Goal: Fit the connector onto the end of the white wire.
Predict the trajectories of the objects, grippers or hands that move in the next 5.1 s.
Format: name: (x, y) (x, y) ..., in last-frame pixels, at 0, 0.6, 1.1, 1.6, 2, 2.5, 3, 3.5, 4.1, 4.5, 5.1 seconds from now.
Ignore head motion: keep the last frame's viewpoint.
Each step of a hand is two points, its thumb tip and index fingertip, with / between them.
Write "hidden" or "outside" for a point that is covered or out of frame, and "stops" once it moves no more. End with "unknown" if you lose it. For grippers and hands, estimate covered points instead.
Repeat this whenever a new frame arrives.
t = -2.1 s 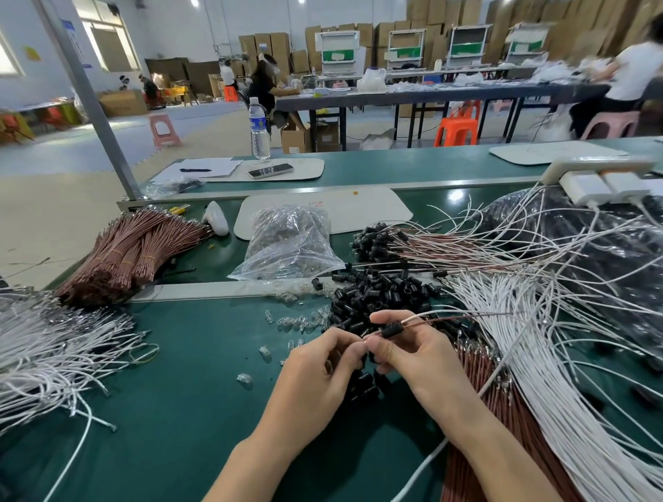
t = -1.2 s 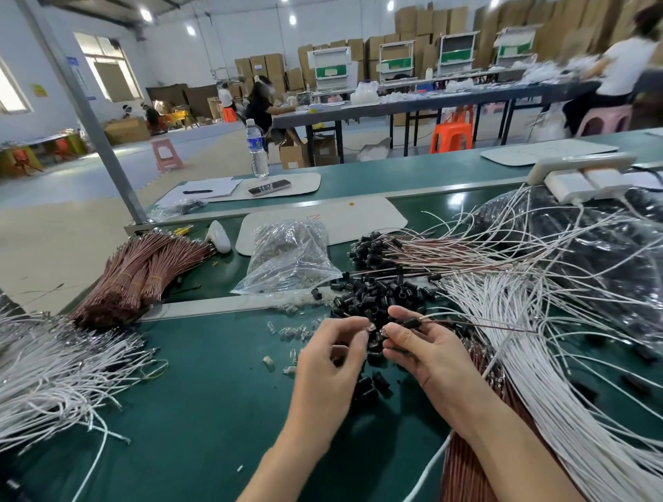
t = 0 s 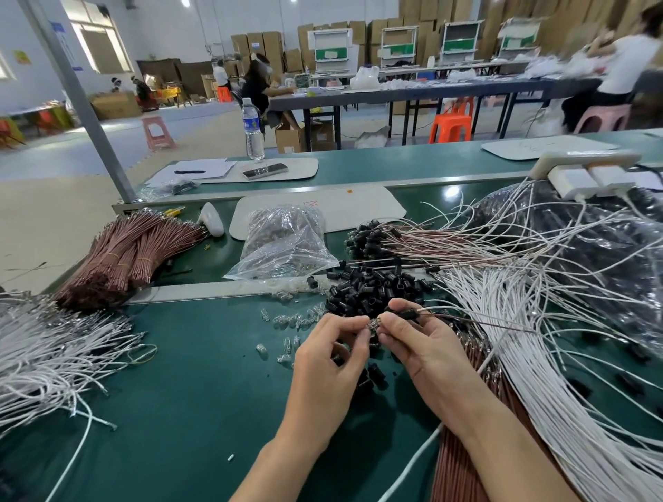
black connector with brown and white wire pair: (408, 315) (407, 317) (403, 320) (405, 320) (402, 322) (392, 317) (384, 322) (371, 331) (356, 332) (350, 329) (341, 331)
left hand: (367, 331)/(372, 321) (363, 333)/(371, 321) (364, 335)/(373, 320) (366, 335)/(368, 321) (372, 336)/(370, 319) (365, 332)/(367, 326) (368, 335)/(372, 326) (364, 341)/(368, 327) (371, 332)/(369, 327) (362, 329)/(355, 323) (353, 326)/(352, 349)
right hand: (387, 320)/(384, 303) (386, 321)/(385, 309) (380, 326)/(380, 316) (382, 325)/(382, 314) (377, 323)/(380, 314) (395, 305)/(379, 300) (391, 304)/(368, 315) (375, 316)/(360, 336) (379, 316)/(368, 323) (383, 316)/(369, 323) (381, 318)/(368, 328)

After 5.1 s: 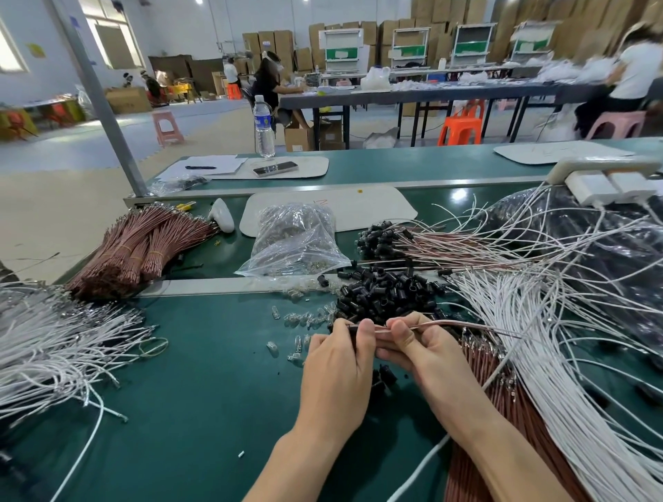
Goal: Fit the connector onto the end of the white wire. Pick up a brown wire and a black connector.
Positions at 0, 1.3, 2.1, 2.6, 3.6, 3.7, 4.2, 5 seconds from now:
black connector with brown and white wire pair: (354, 331) (388, 228) hidden hidden hidden hidden hidden hidden
brown wire: hidden hidden hidden (420, 389) (316, 296) (318, 295) (334, 293) (351, 299)
black cylindrical connector: hidden hidden hidden hidden (412, 333) (414, 334) (423, 288) (411, 299)
left hand: (367, 326)/(364, 349) (400, 230)/(382, 232) (469, 376)/(453, 381) (434, 322)/(439, 342) (286, 295)/(296, 296) (289, 297)/(298, 295) (302, 296)/(309, 295) (311, 297)/(321, 297)
right hand: (395, 319)/(381, 329) (485, 240)/(477, 259) (485, 289)/(473, 271) (500, 279)/(492, 259) (399, 335)/(392, 323) (400, 337)/(396, 328) (430, 297)/(422, 284) (418, 307)/(407, 294)

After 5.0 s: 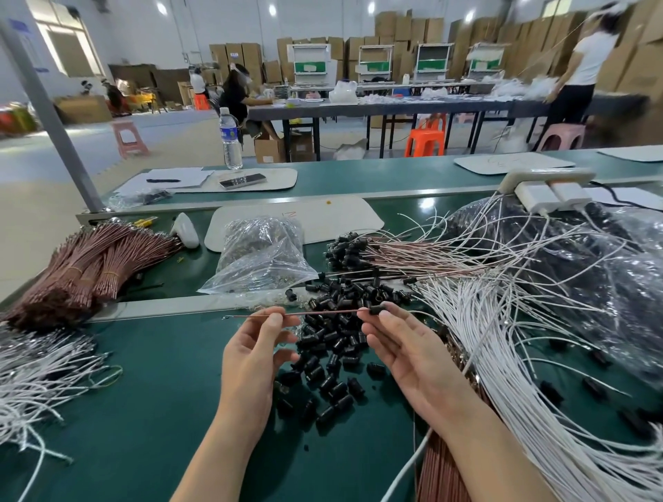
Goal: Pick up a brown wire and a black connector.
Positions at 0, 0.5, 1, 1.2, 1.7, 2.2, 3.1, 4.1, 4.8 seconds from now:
brown wire: (316, 313) (329, 322) (337, 330) (339, 331) (469, 274) (486, 281) (460, 287) (441, 301) (410, 317)
black cylindrical connector: (376, 309) (374, 315) (355, 331) (354, 330) (501, 280) (511, 290) (469, 287) (437, 300) (394, 313)
white wire: hidden hidden hidden hidden hidden (439, 306) (280, 341) (262, 345) (258, 354)
left hand: (276, 313)/(286, 312) (300, 321)/(308, 314) (324, 335)/(331, 324) (331, 338)/(339, 326) (342, 336)/(339, 347) (419, 303)/(422, 305) (148, 290)/(154, 289) (337, 346)/(339, 345) (330, 337)/(330, 335)
right hand: (382, 318)/(373, 305) (377, 325)/(367, 303) (355, 340)/(342, 320) (360, 329)/(341, 321) (505, 282)/(494, 266) (518, 292)/(506, 277) (473, 287)/(462, 272) (445, 299)/(433, 283) (400, 321)/(393, 297)

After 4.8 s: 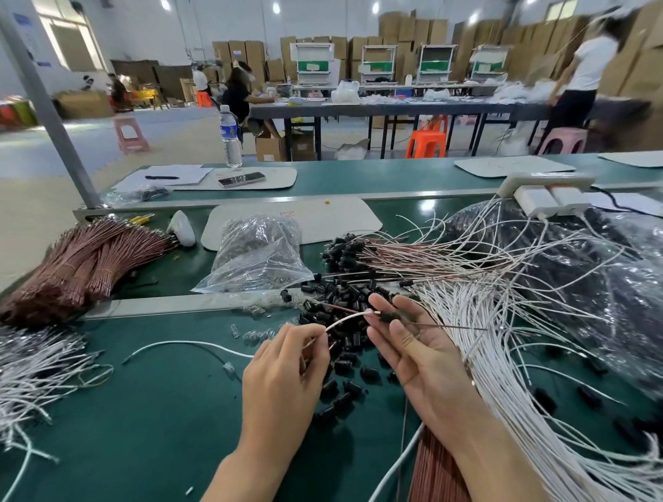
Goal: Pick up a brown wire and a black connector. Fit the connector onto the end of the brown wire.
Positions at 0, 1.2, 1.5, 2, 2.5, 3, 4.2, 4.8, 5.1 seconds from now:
brown wire: (404, 321) (390, 329) (395, 328) (386, 326) (370, 332) (361, 335) (269, 304) (295, 304) (311, 312)
black cylindrical connector: (387, 317) (377, 329) (379, 328) (367, 330) (357, 335) (346, 339) (254, 307) (284, 311) (297, 317)
white wire: (249, 356) (245, 369) (249, 373) (239, 370) (224, 367) (222, 365) (379, 296) (382, 286) (386, 297)
left hand: (322, 340)/(322, 338) (322, 344)/(328, 358) (327, 344)/(330, 354) (342, 347)/(340, 346) (340, 349)/(340, 350) (340, 350)/(340, 334) (254, 314)/(253, 307) (284, 321)/(284, 308) (297, 327)/(300, 320)
right hand: (394, 325)/(387, 301) (381, 339)/(376, 293) (385, 337)/(373, 302) (371, 331)/(358, 309) (363, 344)/(355, 310) (356, 342)/(347, 329) (524, 292)/(506, 292) (399, 318)/(447, 263) (379, 342)/(354, 342)

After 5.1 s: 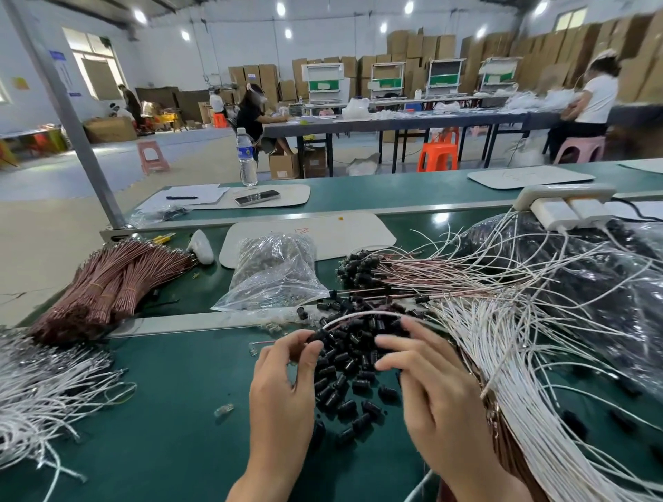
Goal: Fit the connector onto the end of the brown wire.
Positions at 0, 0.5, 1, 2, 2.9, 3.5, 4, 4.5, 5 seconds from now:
brown wire: (329, 332) (386, 352) (415, 341) (417, 344) (429, 348) (447, 347) (449, 350) (444, 347) (440, 347)
black cylindrical connector: (316, 337) (374, 359) (405, 345) (397, 346) (392, 355) (417, 347) (411, 349) (402, 352) (400, 352)
white wire: (404, 317) (444, 352) (469, 327) (457, 347) (459, 357) (471, 357) (470, 363) (466, 356) (466, 362)
left hand: (316, 348)/(319, 340) (364, 373)/(362, 350) (343, 360)/(345, 340) (364, 367)/(367, 358) (363, 370)/(367, 365) (371, 373)/(366, 361) (375, 377)/(366, 369) (362, 371)/(363, 380) (356, 367)/(360, 381)
right hand: (399, 363)/(373, 363) (389, 344)/(374, 340) (422, 332)/(408, 324) (410, 340)/(395, 334) (402, 340)/(392, 339) (396, 347)/(398, 337) (387, 354)/(389, 343) (377, 360)/(386, 321) (372, 362)/(379, 322)

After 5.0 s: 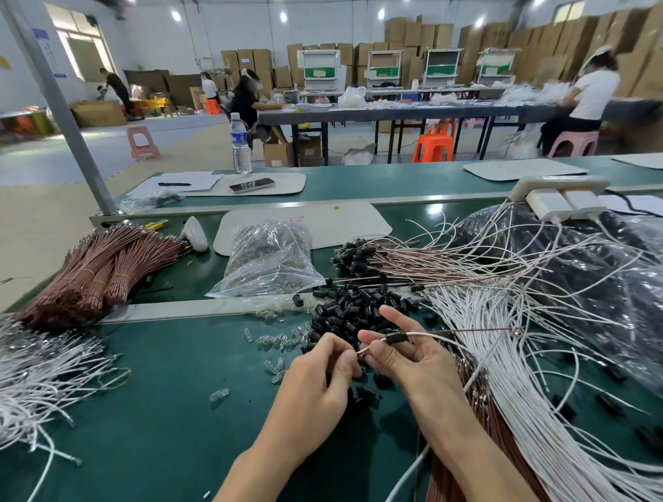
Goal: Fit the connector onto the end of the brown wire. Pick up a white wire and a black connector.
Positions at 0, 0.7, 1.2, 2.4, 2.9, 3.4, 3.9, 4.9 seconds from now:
brown wire: (435, 332) (438, 334) (438, 332) (453, 344) stops
black cylindrical connector: (396, 337) (393, 338) (401, 334) (420, 335) stops
white wire: (461, 347) (462, 349) (461, 344) (469, 350) stops
small clear plastic insert: (220, 394) (220, 394) (220, 394) (240, 380) (365, 335) (371, 342) stops
left hand: (352, 352)/(355, 366) (354, 355)/(352, 369) (363, 358)/(362, 363) (246, 382)/(246, 386) (365, 347)/(363, 335) (374, 351)/(372, 343) (375, 349)/(372, 342) (371, 347)/(371, 337)
right hand: (368, 347)/(375, 308) (357, 352)/(368, 315) (366, 350)/(372, 318) (386, 333)/(370, 334) (387, 331)/(373, 332) (384, 334)/(369, 336) stops

